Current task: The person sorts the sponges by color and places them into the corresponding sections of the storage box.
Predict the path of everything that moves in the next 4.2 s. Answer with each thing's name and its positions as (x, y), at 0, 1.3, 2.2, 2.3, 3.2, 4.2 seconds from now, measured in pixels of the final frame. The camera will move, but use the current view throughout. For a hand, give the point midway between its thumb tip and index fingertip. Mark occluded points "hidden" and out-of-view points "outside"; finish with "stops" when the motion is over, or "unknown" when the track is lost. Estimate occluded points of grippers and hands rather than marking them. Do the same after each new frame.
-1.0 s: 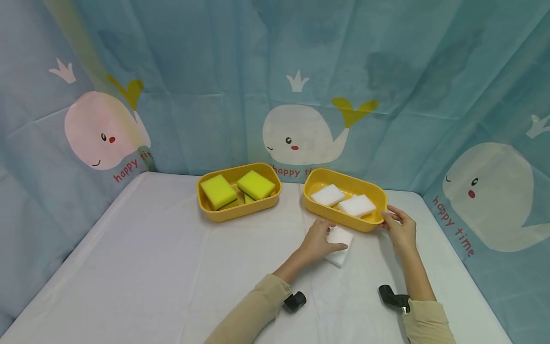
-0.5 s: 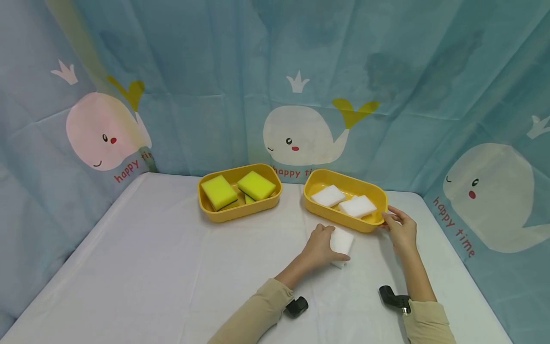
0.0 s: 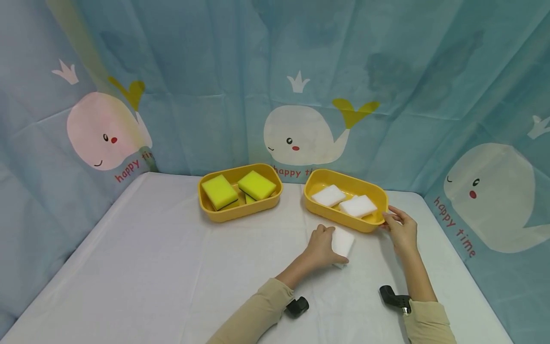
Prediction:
white sponge: (341, 245) (343, 245) (343, 237) (343, 234) (346, 213) (344, 203)
left hand: (337, 247) (333, 249) (332, 240) (332, 237) (336, 215) (337, 204)

